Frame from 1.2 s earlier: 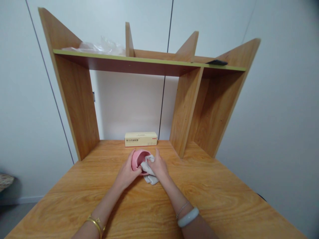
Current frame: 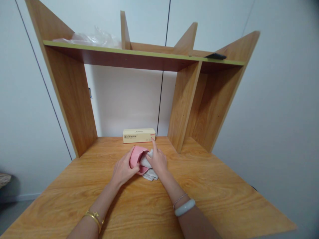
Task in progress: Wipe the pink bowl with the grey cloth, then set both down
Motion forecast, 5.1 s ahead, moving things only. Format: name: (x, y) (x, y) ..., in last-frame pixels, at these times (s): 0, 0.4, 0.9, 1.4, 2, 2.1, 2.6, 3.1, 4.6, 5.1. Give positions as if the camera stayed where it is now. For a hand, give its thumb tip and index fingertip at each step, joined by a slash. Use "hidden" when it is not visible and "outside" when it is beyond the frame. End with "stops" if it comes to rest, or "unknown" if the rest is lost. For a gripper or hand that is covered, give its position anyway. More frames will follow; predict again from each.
pink bowl: (139, 159) (142, 150) (139, 155) (142, 150) (141, 157) (140, 155) (139, 155) (144, 148) (128, 153) (142, 153)
grey cloth: (149, 166) (148, 166) (149, 166) (147, 167) (148, 168) (148, 168) (148, 167) (149, 166) (173, 169) (173, 170)
left hand: (137, 163)/(134, 147) (143, 162)/(135, 148) (140, 162)/(134, 150) (143, 161)/(133, 146) (141, 166)/(136, 149) (139, 160)/(131, 145) (139, 162)/(133, 149) (144, 162)/(132, 145) (124, 152)/(125, 161) (136, 154)/(137, 158)
right hand: (147, 154)/(154, 140) (149, 151)/(154, 143) (149, 152)/(156, 138) (147, 151)/(154, 141) (148, 155)/(153, 144) (149, 154)/(153, 143) (148, 152)/(154, 139) (151, 149)/(154, 140) (186, 156)/(185, 159) (148, 150)/(147, 155)

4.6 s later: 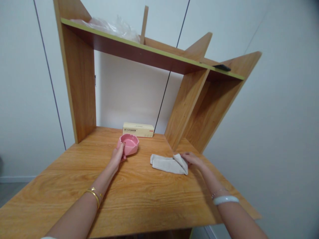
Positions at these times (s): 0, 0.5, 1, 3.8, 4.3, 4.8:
pink bowl: (129, 145) (143, 146) hidden (168, 147) stops
grey cloth: (169, 164) (170, 164) (170, 164) (162, 165) (164, 165) (173, 166)
left hand: (125, 143)/(125, 151) (137, 146)/(137, 150) (143, 157)/(145, 155) unknown
right hand: (181, 154)/(180, 156) (148, 144)/(146, 148) unknown

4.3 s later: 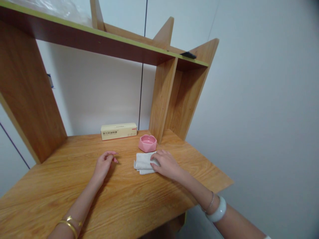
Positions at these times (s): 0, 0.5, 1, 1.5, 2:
grey cloth: (148, 163) (156, 161) stops
left hand: (115, 155)/(116, 155) (116, 155)/(117, 155) (113, 154)/(113, 154) (108, 155)/(110, 153) (109, 155)/(110, 153)
right hand: (152, 166)/(151, 163) (155, 156)/(152, 153) (151, 147)/(146, 147) (118, 165)/(111, 161) (119, 164)/(113, 161)

